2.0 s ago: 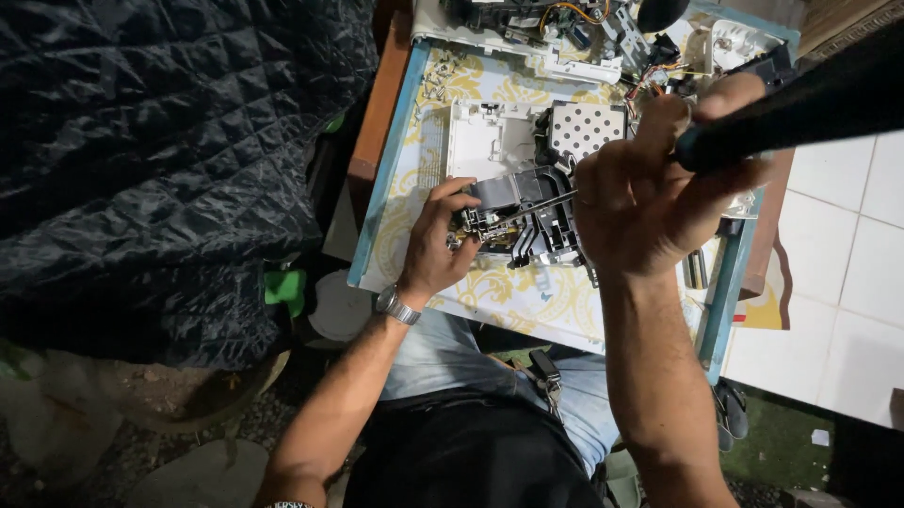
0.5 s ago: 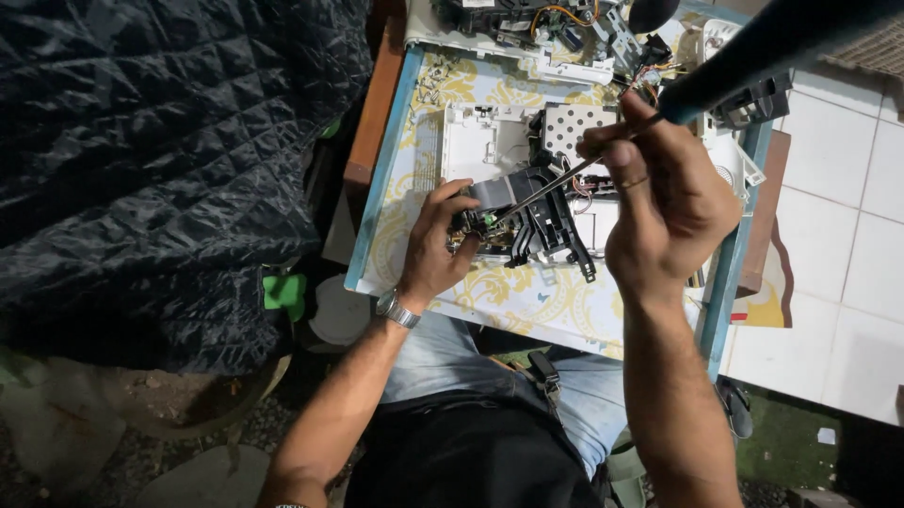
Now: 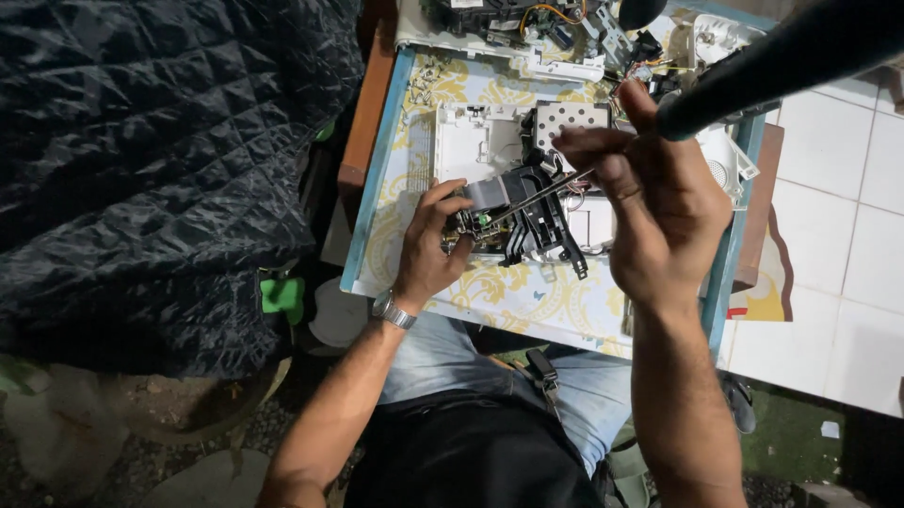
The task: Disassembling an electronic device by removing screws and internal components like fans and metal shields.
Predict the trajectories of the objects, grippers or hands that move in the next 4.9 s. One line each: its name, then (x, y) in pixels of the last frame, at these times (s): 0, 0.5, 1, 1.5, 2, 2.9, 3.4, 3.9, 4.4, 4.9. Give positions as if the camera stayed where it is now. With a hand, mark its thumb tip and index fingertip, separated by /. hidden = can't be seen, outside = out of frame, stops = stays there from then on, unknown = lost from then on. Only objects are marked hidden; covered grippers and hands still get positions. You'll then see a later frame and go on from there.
long screwdriver with teal and black handle: (675, 120) (697, 143) (765, 137) (763, 141) (762, 149) (747, 149) (748, 153) (734, 152) (731, 158) (769, 160)
left hand: (463, 238)/(472, 207) (465, 239)/(473, 209) (471, 246)/(474, 203) (496, 233)/(493, 230) (485, 224)/(485, 226) (486, 230)/(481, 220) (474, 233)/(476, 217) (472, 228)/(480, 220) (477, 225)/(482, 220) (416, 145)/(414, 140)
right hand: (603, 164)/(631, 94) (619, 178)/(656, 101) (680, 161)/(724, 87) (685, 164)/(726, 95) (686, 172)/(725, 106) (671, 173)/(706, 113) (674, 173)/(709, 115) (662, 173)/(697, 117) (663, 177)/(688, 126) (696, 173)/(726, 122)

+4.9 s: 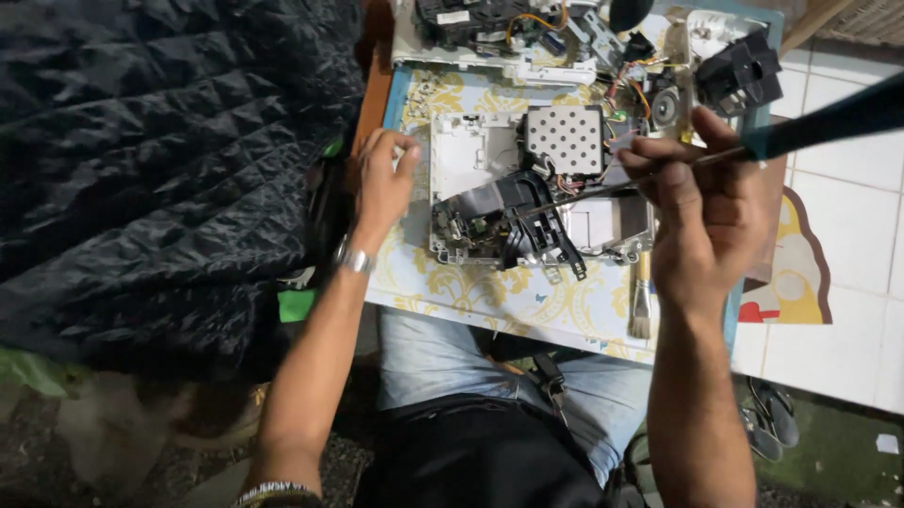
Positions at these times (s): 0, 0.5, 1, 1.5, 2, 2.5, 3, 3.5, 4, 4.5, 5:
long screwdriver with teal and black handle: (746, 148) (733, 141) (738, 140) (745, 157) (686, 198) (670, 186) (667, 176) stops
left hand: (416, 155)/(414, 150) (406, 123)/(409, 127) (387, 129)/(390, 125) (479, 242)/(479, 217) (488, 232)/(476, 223) (493, 227)/(486, 222) (495, 225)/(494, 219) (493, 221)/(499, 211) (485, 218)/(493, 213) stops
right hand: (675, 166)/(701, 114) (674, 162)/(697, 113) (680, 160)/(705, 110) (693, 177)/(710, 125) (681, 215)/(673, 222) (664, 193)/(669, 192) (661, 186)/(666, 181) (660, 186)/(671, 179) (502, 233)/(502, 221) (496, 229)/(492, 223) (497, 225)/(494, 227)

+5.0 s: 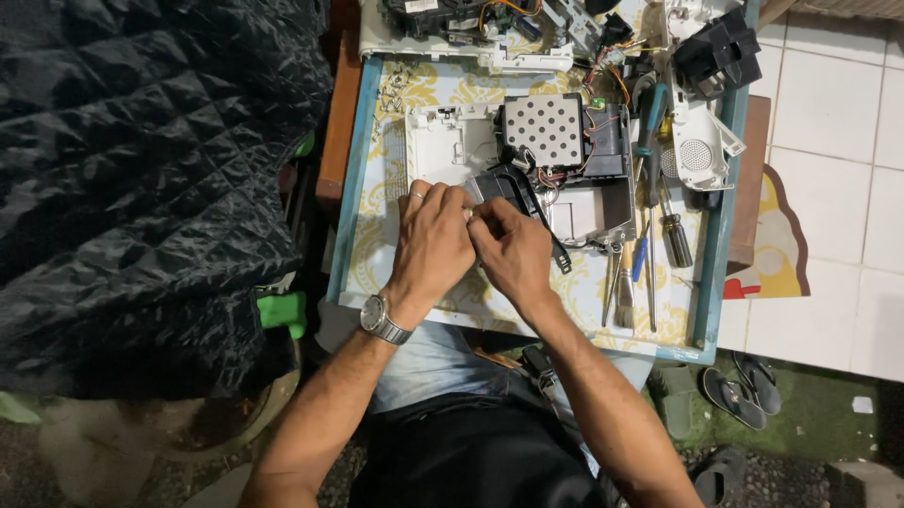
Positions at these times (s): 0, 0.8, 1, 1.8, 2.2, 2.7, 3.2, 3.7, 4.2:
long wooden-handled paintbrush: (633, 226) (633, 226) (633, 226) (633, 226) (633, 226) (658, 220) (690, 243) (852, 246) (709, 246)
tiny green circuit board: hidden (472, 201) (484, 214) (495, 208) (499, 201) (496, 195) (506, 196) (511, 185) (514, 207)
left hand: (465, 209)/(469, 204) (464, 202)/(466, 181) (473, 214)/(478, 195) (493, 208)/(498, 199) (493, 205)/(501, 191) (488, 199)/(497, 184) (500, 204)/(508, 184) (508, 201)/(513, 171) (512, 215)/(515, 192)
right hand: (478, 220)/(476, 221) (487, 230)/(487, 220) (487, 231)/(488, 224) (652, 252)/(643, 247) (632, 265)/(637, 251) (635, 256)/(658, 259) (708, 300)/(698, 292) (780, 295)/(798, 275) (627, 250)/(654, 241)

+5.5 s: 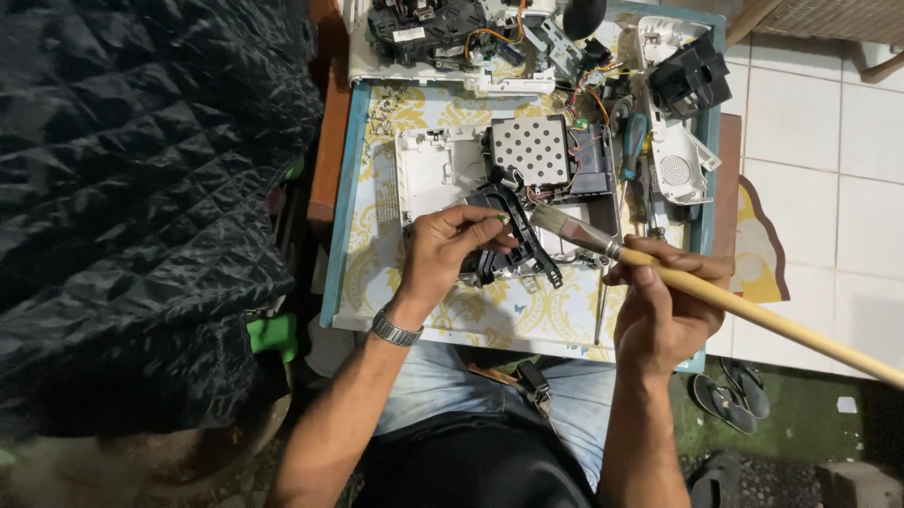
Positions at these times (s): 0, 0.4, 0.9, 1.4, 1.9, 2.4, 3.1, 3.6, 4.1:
long wooden-handled paintbrush: (720, 298) (720, 344) (695, 342) (712, 314) (703, 309) (717, 328) (711, 347) (717, 326) (700, 352)
left hand: (494, 223)/(502, 218) (496, 213)/(504, 211) (497, 216)/(497, 216) (489, 209)/(483, 212) (485, 207)/(488, 208) (488, 209)/(492, 211) (484, 210)/(487, 210) (484, 209)/(479, 197) (491, 208)/(481, 197)
right hand: (650, 262)/(674, 264) (603, 257)/(622, 263) (587, 274)/(606, 275) (607, 275)/(630, 273) (602, 266)/(620, 267) (616, 261)/(634, 264) (596, 270)/(610, 273) (619, 272)/(630, 271) (593, 279)/(601, 279)

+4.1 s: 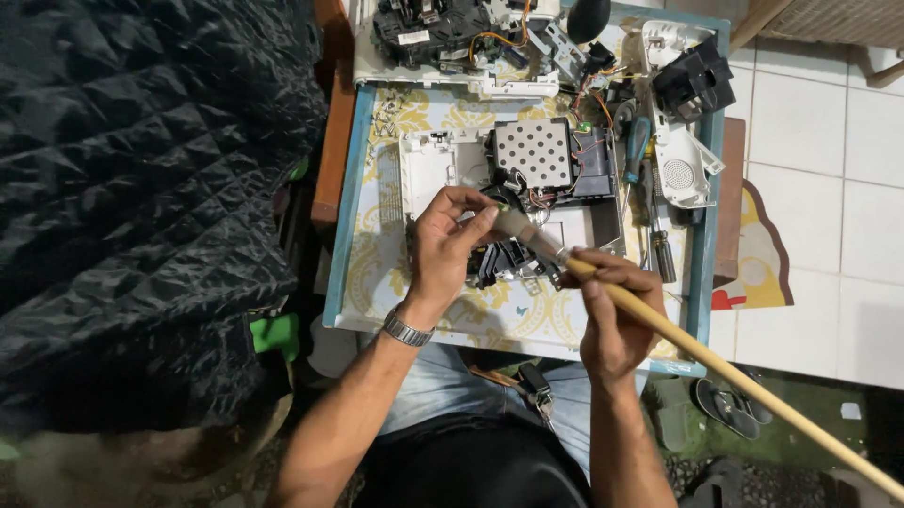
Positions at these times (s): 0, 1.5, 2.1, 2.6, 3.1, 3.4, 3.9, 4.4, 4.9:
long wooden-handled paintbrush: (699, 351) (703, 337) (658, 221) (606, 213) (639, 217) stops
black rubber air blower: (588, 18) (588, 18) (588, 18) (588, 18) (588, 18) (593, 19) outside (503, 313) (497, 307)
tiny green circuit board: (501, 207) (498, 202) (487, 196) (484, 177) (496, 177) (494, 189) (491, 190) (490, 197) (487, 201)
left hand: (492, 210)/(482, 200) (495, 208)/(495, 192) (476, 201)/(483, 188) (473, 183)/(478, 174) (485, 187)/(492, 173) (487, 199)/(493, 183) (479, 188)/(486, 182) (481, 194)/(498, 189) (479, 201)/(498, 194)
right hand: (594, 281)/(602, 281) (603, 265)/(601, 261) (620, 243)/(643, 267) (634, 210)/(649, 218) (568, 16)/outside (557, 30)/(611, 4) outside (479, 296)/(478, 294) (476, 278)/(475, 288)

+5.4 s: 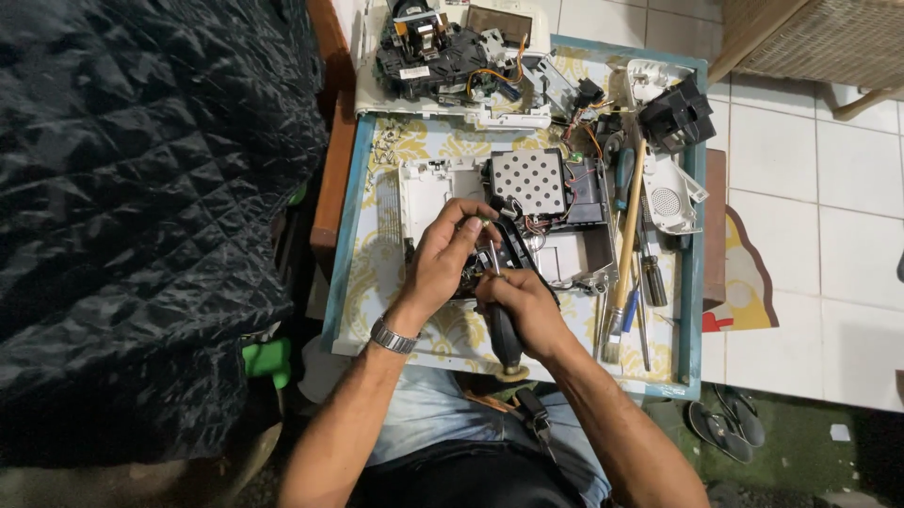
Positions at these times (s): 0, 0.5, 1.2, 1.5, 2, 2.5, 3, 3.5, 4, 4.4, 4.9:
black rubber air blower: (503, 329) (500, 331) (496, 324) (493, 315) (502, 326) (499, 321) (496, 317) (494, 314) (490, 316) (489, 301) (589, 248)
tiny green circuit board: (483, 222) (488, 215) (484, 215) (486, 217) (489, 215) (488, 216) (481, 208) (475, 204) (474, 205) (480, 206) (377, 180)
left hand: (478, 218)/(498, 209) (479, 215)/(489, 203) (474, 213)/(486, 203) (474, 214)/(487, 206) (479, 215)/(486, 203) (477, 215)/(488, 203) (473, 211)/(484, 195) (461, 203)/(481, 197) (460, 204)/(479, 196) (471, 213)/(477, 201) (378, 188)/(379, 177)
right hand: (482, 293)/(482, 306) (484, 288)/(483, 302) (478, 284)/(479, 294) (475, 275)/(471, 287) (478, 279)/(484, 293) (478, 278)/(481, 292) (474, 273)/(471, 284) (471, 273)/(471, 286) (474, 276)/(471, 292) (489, 254)/(464, 270) (622, 199)/(601, 203)

